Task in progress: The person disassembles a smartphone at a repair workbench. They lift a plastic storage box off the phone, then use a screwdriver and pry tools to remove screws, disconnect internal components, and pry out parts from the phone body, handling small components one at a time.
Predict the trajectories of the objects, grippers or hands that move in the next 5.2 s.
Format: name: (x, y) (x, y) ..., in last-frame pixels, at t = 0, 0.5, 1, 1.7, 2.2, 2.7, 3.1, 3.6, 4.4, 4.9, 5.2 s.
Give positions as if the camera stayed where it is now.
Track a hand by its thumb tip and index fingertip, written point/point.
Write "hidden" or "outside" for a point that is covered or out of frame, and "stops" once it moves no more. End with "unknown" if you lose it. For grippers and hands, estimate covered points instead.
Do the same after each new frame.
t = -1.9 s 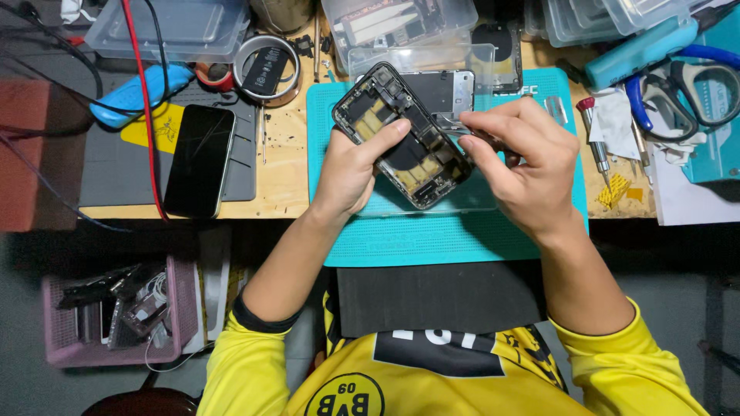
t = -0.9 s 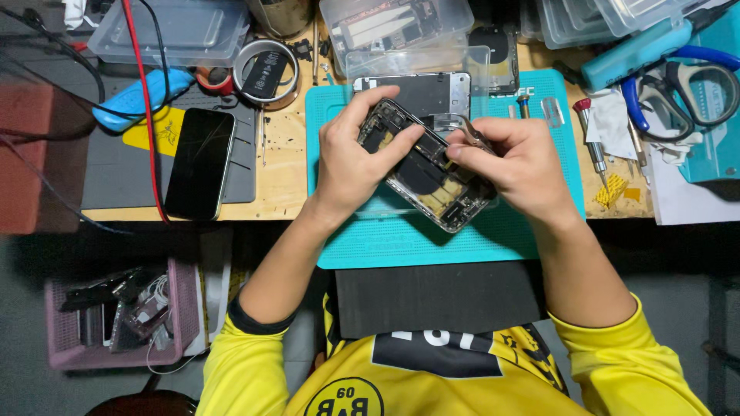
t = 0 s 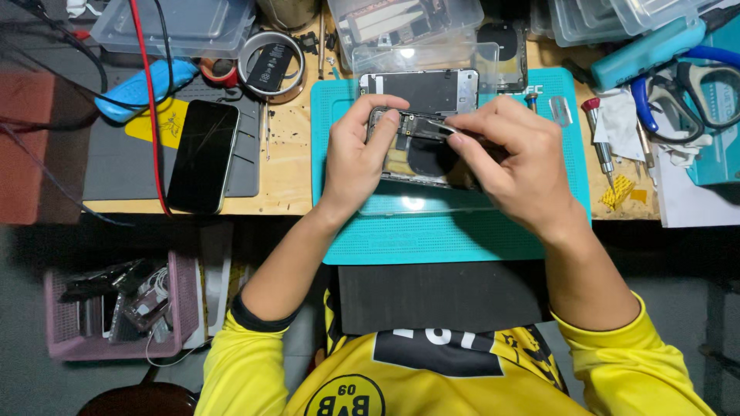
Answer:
curved metal tweezers: (453, 132) (445, 132) (443, 134) (427, 135) (427, 135) (436, 137) (435, 136) (422, 138) (425, 132) (434, 134) (442, 134)
right hand: (457, 139)/(453, 120) (447, 139)/(448, 125) (441, 139)/(449, 126) (431, 142)/(439, 129) (429, 143)/(439, 133) (438, 143)/(446, 132) (435, 141)/(445, 131) (427, 145)/(437, 135) (454, 147)/(434, 133) (452, 144)/(442, 128) (449, 137)/(442, 121)

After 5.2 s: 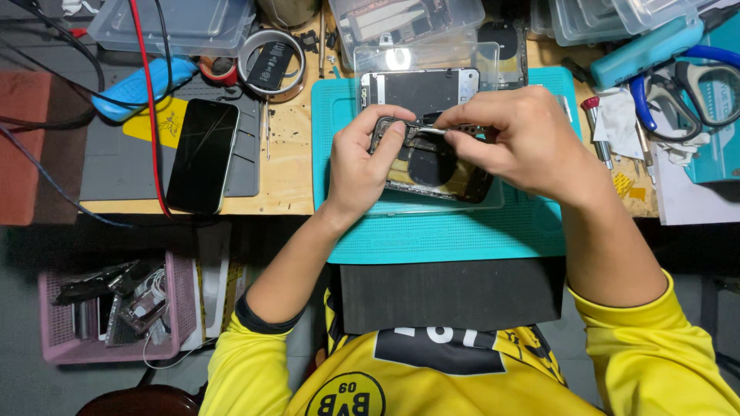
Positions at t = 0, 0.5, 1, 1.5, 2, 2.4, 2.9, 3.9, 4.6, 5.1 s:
opened smartphone body: (432, 159) (431, 147) (429, 143) (426, 143) (425, 144) (426, 143) (427, 144) (423, 135) (419, 130) (416, 127)
curved metal tweezers: (443, 133) (487, 112) (472, 133) (482, 131) (487, 129) (483, 127) (483, 128) (479, 125) (469, 120) (463, 122)
left hand: (401, 127)/(412, 121) (390, 113)/(399, 105) (391, 116)/(396, 103) (385, 114)/(392, 102) (384, 115)/(389, 104) (388, 119)/(391, 107) (391, 121)/(394, 108) (385, 120)/(383, 104) (382, 123)/(378, 106) (378, 119)/(375, 101)
right hand: (449, 136)/(442, 120) (484, 118)/(489, 101) (482, 140)/(484, 129) (494, 138)/(498, 131) (492, 137)/(498, 126) (487, 137)/(494, 125) (487, 139)/(495, 126) (481, 131)/(487, 135) (472, 129)/(481, 133) (464, 126)/(477, 124)

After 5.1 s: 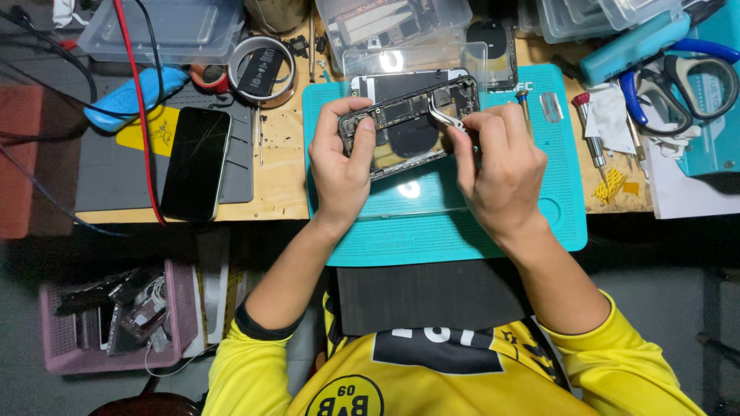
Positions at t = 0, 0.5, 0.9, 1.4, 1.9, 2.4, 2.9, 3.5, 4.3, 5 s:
opened smartphone body: (409, 128) (410, 129) (411, 130) (411, 128) (411, 128) (411, 129) (411, 130) (417, 138) (440, 162) (432, 106)
curved metal tweezers: (456, 121) (461, 120) (462, 119) (456, 118) (465, 118) (467, 127) (468, 123) (498, 96) (509, 102) (492, 96)
left hand: (370, 122)/(367, 104) (370, 121)/(368, 104) (371, 123)/(369, 105) (368, 120)/(368, 103) (369, 118)/(367, 103) (369, 119)/(366, 104) (369, 120)/(366, 105) (379, 130)/(375, 113) (414, 143)/(408, 148) (410, 106)/(414, 84)
right hand: (456, 126)/(469, 123) (462, 125)/(471, 124) (463, 122)/(473, 124) (458, 123)/(472, 120) (469, 122)/(475, 125) (470, 129)/(475, 132) (472, 127)/(473, 123) (448, 127)/(498, 70) (465, 135)/(470, 123) (497, 103)/(493, 100)

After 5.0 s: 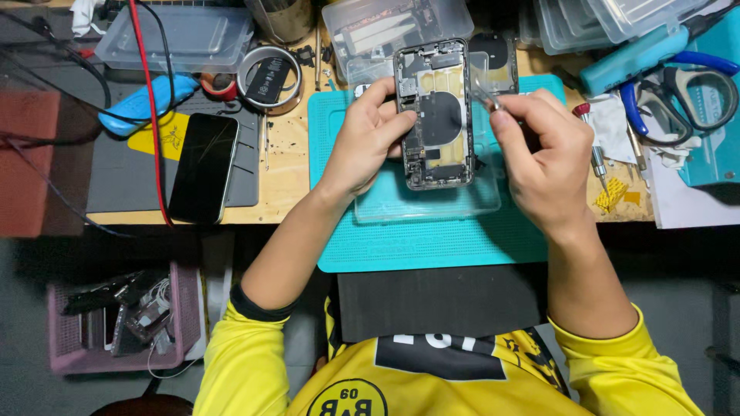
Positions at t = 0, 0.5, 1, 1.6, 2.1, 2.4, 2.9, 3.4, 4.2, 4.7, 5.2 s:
opened smartphone body: (435, 114) (422, 110) (427, 106) (426, 99) (422, 102) (423, 107) (423, 112) (426, 115) (433, 119) (438, 127) (440, 135)
curved metal tweezers: (494, 105) (453, 126) (442, 130) (435, 132) (437, 128) (452, 121) (459, 131) stops
left hand: (413, 114)/(417, 93) (399, 97)/(410, 91) (400, 107)/(415, 113) (397, 110)/(413, 114) (394, 109)/(414, 103) (393, 109)/(412, 106) (386, 105)/(402, 94) (392, 109)/(408, 102) (401, 113)/(420, 104) (405, 114)/(426, 113) (405, 113)/(419, 120)
right hand: (498, 112)/(495, 109) (456, 137)/(460, 127) (449, 139)/(452, 132) (439, 141)/(447, 133) (438, 134)/(448, 129) (458, 126)/(458, 120) (468, 136)/(464, 124) (463, 143)/(465, 138) (465, 136)/(462, 138) (462, 138)/(458, 143) (463, 141)/(467, 128)

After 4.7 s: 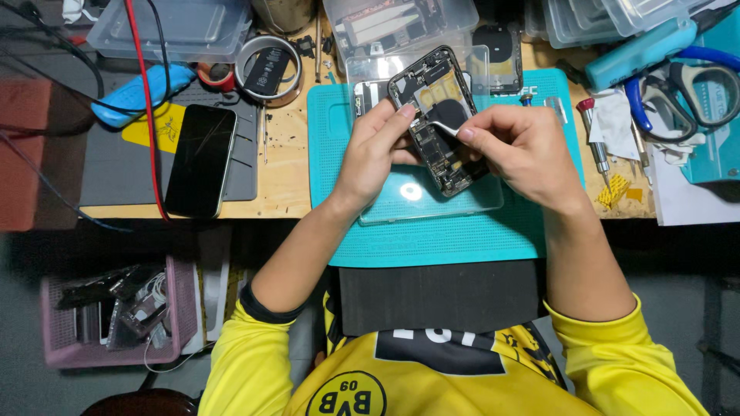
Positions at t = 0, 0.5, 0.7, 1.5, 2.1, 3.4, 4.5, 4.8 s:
opened smartphone body: (439, 121) (441, 130) (446, 138) (446, 144) (445, 144) (446, 144) (439, 127) (439, 124)
left hand: (406, 108)/(428, 107) (406, 107)/(420, 114) (410, 112)/(429, 115) (412, 113)/(429, 121) (412, 113)/(428, 122) (419, 118)/(437, 118) (415, 119)/(428, 103) (414, 119)/(427, 101)
right hand: (464, 133)/(460, 138) (465, 136)/(469, 122) (461, 140)/(467, 127) (460, 140)/(467, 134) (463, 145)/(469, 139) (463, 136)/(468, 130) (476, 136)/(477, 127) (472, 136)/(471, 130)

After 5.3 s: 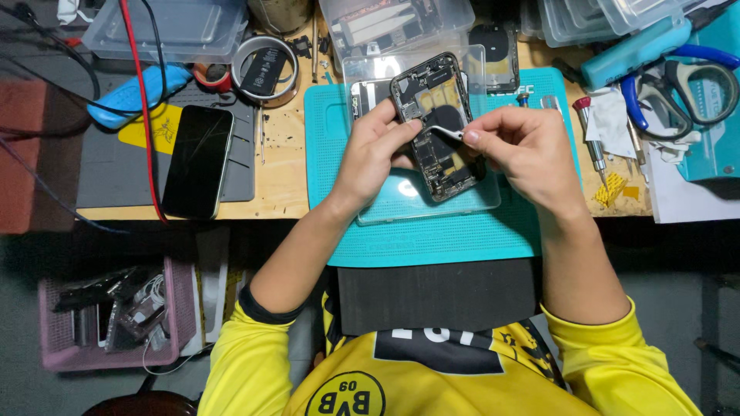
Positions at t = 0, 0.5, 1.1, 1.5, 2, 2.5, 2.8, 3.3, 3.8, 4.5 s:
opened smartphone body: (437, 127) (438, 125) (437, 126) (426, 113) (421, 133) (434, 128) (435, 122) (429, 116) stops
curved metal tweezers: (460, 136) (459, 132) (460, 134) (517, 91) (525, 114) hidden hidden hidden hidden hidden
gold precision screwdriver: hidden hidden hidden (507, 152) (507, 152) (505, 148) (550, 92) (470, 123) stops
left hand: (415, 122)/(428, 103) (409, 119)/(426, 107) (396, 107)/(418, 115) (411, 117)/(414, 91) (409, 135)/(413, 88) (419, 136)/(424, 94) (423, 133)/(428, 100) (422, 135)/(423, 106) stops
right hand: (469, 136)/(466, 134) (470, 132)/(468, 130) (471, 133)/(468, 133) (527, 105)/(525, 91) (530, 128)/(542, 117) (501, 139)/(514, 142) (546, 93)/(549, 101) (461, 126)/(483, 99) (458, 128)/(477, 100) (444, 127)/(478, 80)

